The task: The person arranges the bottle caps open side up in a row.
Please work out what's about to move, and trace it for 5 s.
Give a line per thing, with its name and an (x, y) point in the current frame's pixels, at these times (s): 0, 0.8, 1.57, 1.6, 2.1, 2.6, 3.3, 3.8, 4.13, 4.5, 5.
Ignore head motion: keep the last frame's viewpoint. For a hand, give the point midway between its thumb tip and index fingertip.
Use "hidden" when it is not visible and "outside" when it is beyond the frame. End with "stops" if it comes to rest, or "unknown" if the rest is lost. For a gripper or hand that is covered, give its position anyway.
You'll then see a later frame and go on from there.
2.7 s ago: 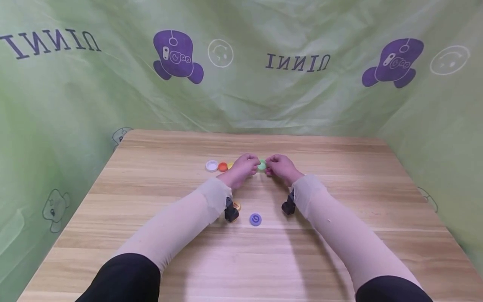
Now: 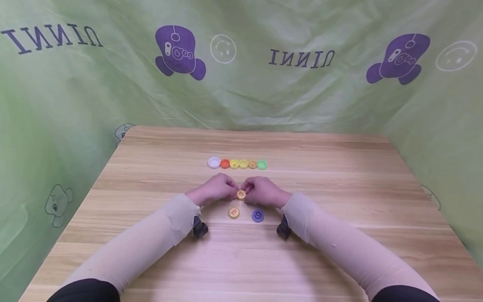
golden orange bottle cap: (241, 194) (244, 185) (256, 167) (257, 167) (264, 162) (270, 163) stops
left hand: (237, 196) (240, 186) (254, 167) (255, 166) (260, 159) (267, 158) (274, 161) (264, 157) (250, 163) (236, 183) (230, 207)
right hand: (244, 198) (244, 188) (259, 166) (259, 165) (267, 161) (273, 161) (277, 163) (277, 163) (277, 164) (268, 176) (242, 207)

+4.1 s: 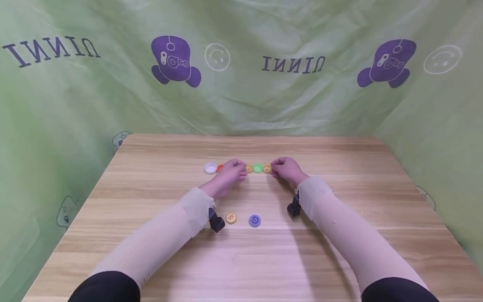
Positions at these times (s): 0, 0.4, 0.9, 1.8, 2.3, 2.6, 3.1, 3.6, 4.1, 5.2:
golden orange bottle cap: (231, 219) (231, 219) (231, 219) (233, 213) (233, 198) (236, 189) (246, 171) (254, 168) (267, 165) (279, 168)
left hand: (245, 167) (232, 187) (226, 211) (229, 214) (230, 198) (233, 190) (240, 171) (251, 165) (263, 158) (279, 165)
right hand: (273, 167) (264, 179) (238, 210) (236, 218) (236, 202) (239, 191) (248, 175) (258, 166) (272, 162) (282, 167)

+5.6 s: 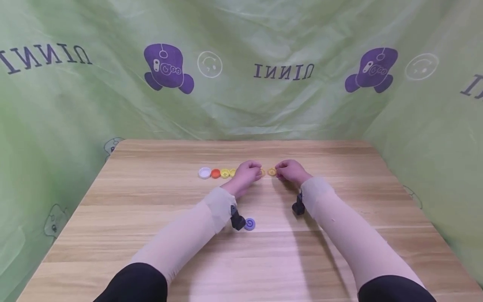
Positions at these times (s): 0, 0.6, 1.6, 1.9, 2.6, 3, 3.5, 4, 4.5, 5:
blue bottle cap: (249, 224) (249, 224) (249, 224) (249, 224) (251, 216) (252, 202) (252, 189) (258, 179) (264, 172) (267, 170)
left hand: (261, 168) (254, 179) (241, 226) (243, 229) (250, 220) (250, 205) (250, 191) (256, 179) (261, 171) (265, 169)
right hand: (277, 171) (275, 171) (256, 223) (256, 226) (253, 222) (255, 207) (255, 191) (261, 179) (266, 168) (270, 168)

